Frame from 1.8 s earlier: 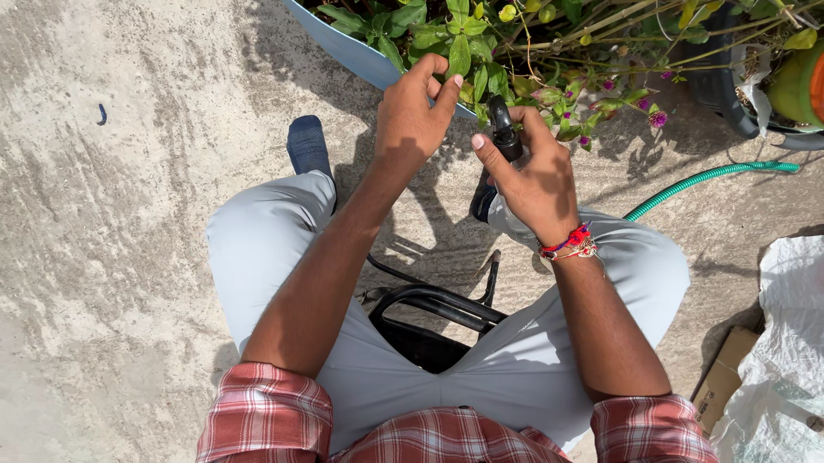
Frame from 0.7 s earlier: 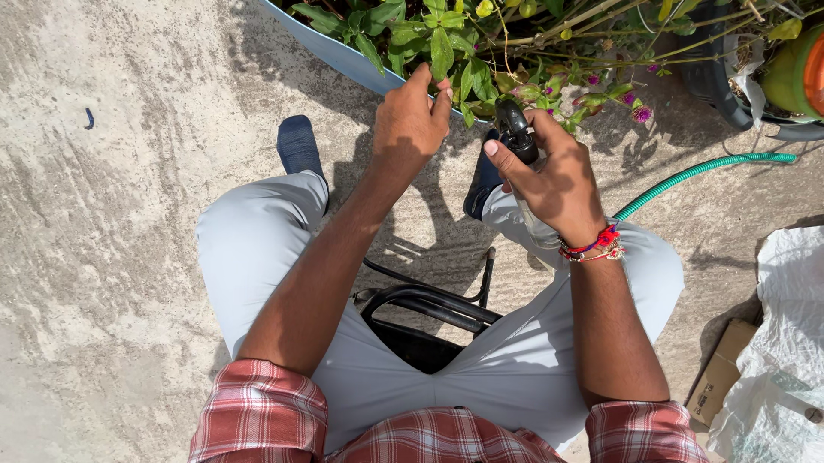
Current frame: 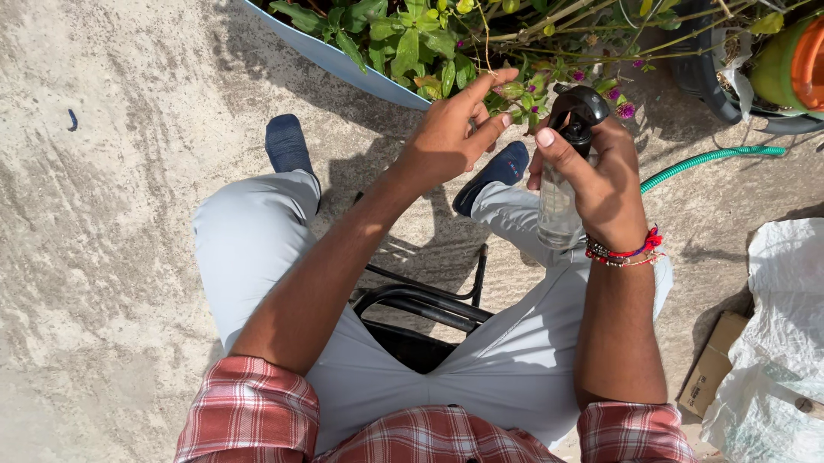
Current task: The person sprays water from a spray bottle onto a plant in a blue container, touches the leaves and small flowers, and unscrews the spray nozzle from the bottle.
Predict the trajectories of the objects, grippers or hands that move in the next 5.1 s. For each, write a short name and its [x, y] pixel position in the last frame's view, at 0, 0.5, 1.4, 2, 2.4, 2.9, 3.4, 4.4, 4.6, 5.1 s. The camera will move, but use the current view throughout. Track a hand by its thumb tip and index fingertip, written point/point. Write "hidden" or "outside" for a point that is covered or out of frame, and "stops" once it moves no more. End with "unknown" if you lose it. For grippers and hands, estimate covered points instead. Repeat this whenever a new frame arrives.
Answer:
clear spray bottle with black trigger nozzle: [565, 170] [584, 182] [536, 151] [489, 140] [493, 124] [458, 117] [484, 94] [448, 14] [445, 32] [440, 42]
left hand: [507, 120]/[512, 67] [509, 92]/[509, 60] [421, 60]/[425, 42] [406, 67]/outside [363, 20]/outside outside outside outside outside outside
right hand: [538, 132]/[543, 136] [554, 148]/[563, 138] [517, 120]/[521, 95] [459, 99]/[475, 93] [468, 99]/[482, 75] [430, 118]/[452, 69] [470, 47]/[476, 27] outside outside [410, 10]/outside

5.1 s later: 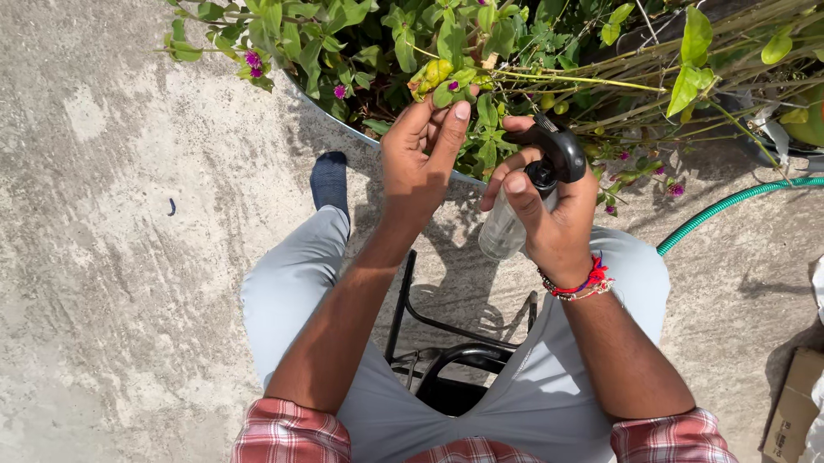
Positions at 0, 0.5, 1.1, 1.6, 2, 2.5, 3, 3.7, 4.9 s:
clear spray bottle with black trigger nozzle: [528, 193] [536, 197] [541, 189] [553, 186] [557, 190] [544, 195] [539, 192] [535, 198] [535, 198]
left hand: [463, 111]/[470, 86] [466, 119]/[469, 93] [487, 131]/[486, 107] [498, 137]/[493, 109] [502, 139]/[500, 113] [497, 132]/[498, 111] [493, 133]/[494, 109] [483, 132]/[489, 114] [474, 133]/[478, 123]
right hand: [510, 180]/[512, 134] [532, 187]/[527, 139] [546, 168]/[546, 135] [571, 160]/[573, 128] [579, 160]/[579, 139] [550, 165]/[550, 145] [542, 166]/[547, 143] [520, 182]/[528, 148] [517, 191]/[528, 155]

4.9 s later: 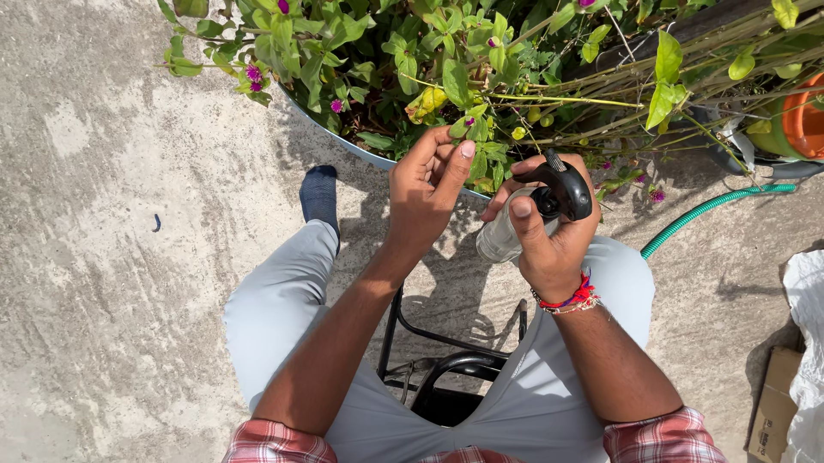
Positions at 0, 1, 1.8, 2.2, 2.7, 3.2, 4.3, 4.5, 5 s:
clear spray bottle with black trigger nozzle: [532, 210] [526, 208] [521, 213] [526, 211] [515, 210] [509, 206] [520, 195] [515, 198] [515, 191]
left hand: [469, 148]/[472, 138] [472, 147]/[472, 131] [422, 118]/[418, 81] [428, 120]/[425, 82] [421, 119]/[421, 83] [424, 121]/[423, 86] [412, 117]/[414, 86] stops
right hand: [516, 204]/[523, 168] [507, 186]/[517, 159] [509, 195]/[511, 171] [522, 184]/[523, 159] [502, 195]/[513, 158] [490, 195]/[502, 157] [506, 177]/[505, 143] [497, 177]/[501, 155] [500, 175]/[506, 147]

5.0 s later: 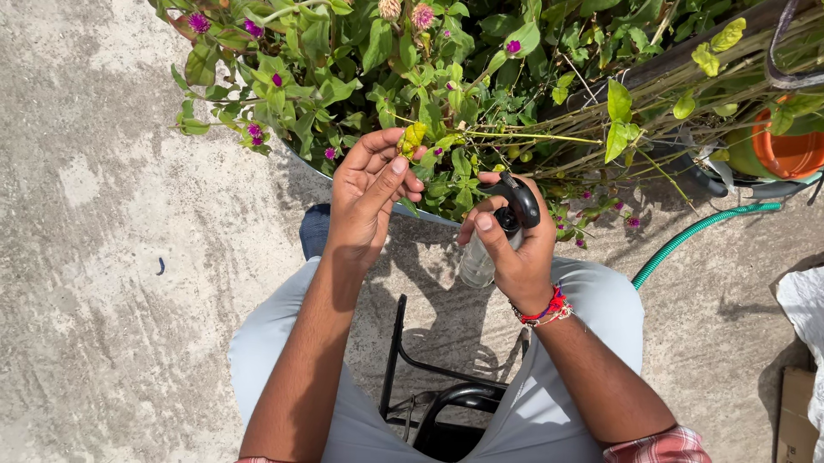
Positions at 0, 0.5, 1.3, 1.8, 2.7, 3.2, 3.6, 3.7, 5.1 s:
clear spray bottle with black trigger nozzle: [498, 230] [527, 230] [535, 241] [528, 246] [519, 241] [503, 243] [502, 243] [505, 243] [472, 249]
left hand: [400, 162]/[401, 133] [401, 164]/[402, 134] [405, 166]/[407, 136] [407, 167]/[408, 137] [404, 170]/[407, 137] [365, 156]/[365, 141] [430, 168]/[417, 147] [394, 148]/[403, 153] [409, 160]/[406, 162]
right hand: [482, 216]/[488, 188] [523, 216]/[526, 174] [536, 243]/[542, 186] [528, 245]/[533, 202] [508, 230]/[519, 186] [498, 238]/[503, 193] [490, 221]/[490, 200] [493, 219]/[494, 200] [443, 224]/[461, 217]

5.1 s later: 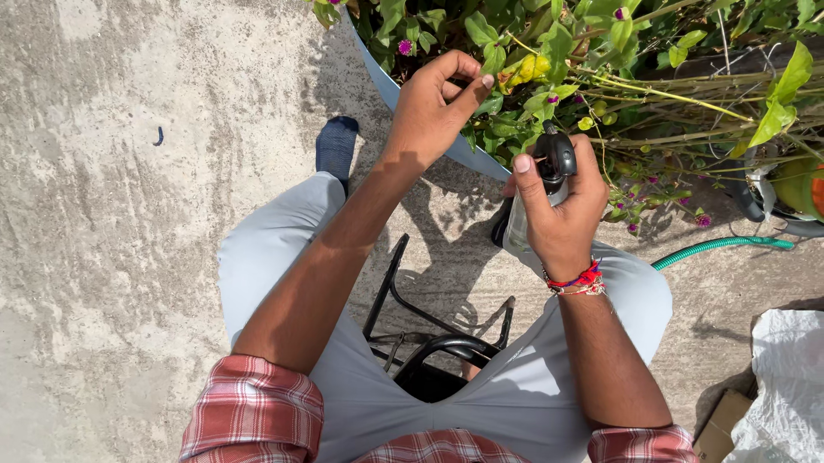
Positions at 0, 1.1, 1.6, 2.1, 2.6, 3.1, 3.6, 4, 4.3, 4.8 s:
clear spray bottle with black trigger nozzle: [541, 190] [587, 196] [564, 193] [589, 200] [537, 217] [525, 206] [512, 191] [520, 195] [508, 198] [522, 196]
left hand: [490, 81]/[484, 84] [510, 84]/[506, 48] [510, 87]/[512, 74] [514, 119]/[509, 106] [453, 95]/[460, 72] [441, 103]/[448, 74] [433, 90]/[435, 64] [445, 90]/[454, 80] [444, 86]/[456, 74] [446, 75]/[450, 63]
right hand: [519, 155]/[537, 155] [576, 176]/[594, 132] [545, 165]/[552, 157] [588, 174]/[593, 151] [504, 184]/[521, 176] [496, 170]/[499, 164] [481, 155]/[484, 148] [490, 162]/[495, 158] [476, 164]/[481, 159] [497, 158]/[500, 148]

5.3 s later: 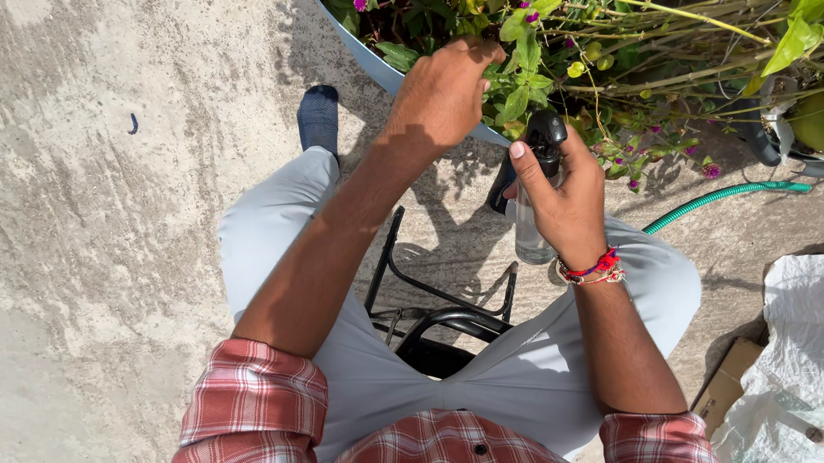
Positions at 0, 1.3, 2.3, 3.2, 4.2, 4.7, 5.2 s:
clear spray bottle with black trigger nozzle: [538, 186] [550, 158] [493, 100] [487, 103] [508, 116] [565, 105] [561, 124]
left hand: [482, 80]/[492, 52] [440, 22]/[437, 19] outside [421, 26]/outside [412, 18]/outside [407, 13]/outside [491, 51]/outside
right hand: [515, 147]/[523, 142] [538, 126]/[544, 95] [475, 69]/[477, 56] [458, 66]/[465, 65] [511, 64]/[489, 70] [589, 66]/[582, 51] [569, 79]/[557, 73]

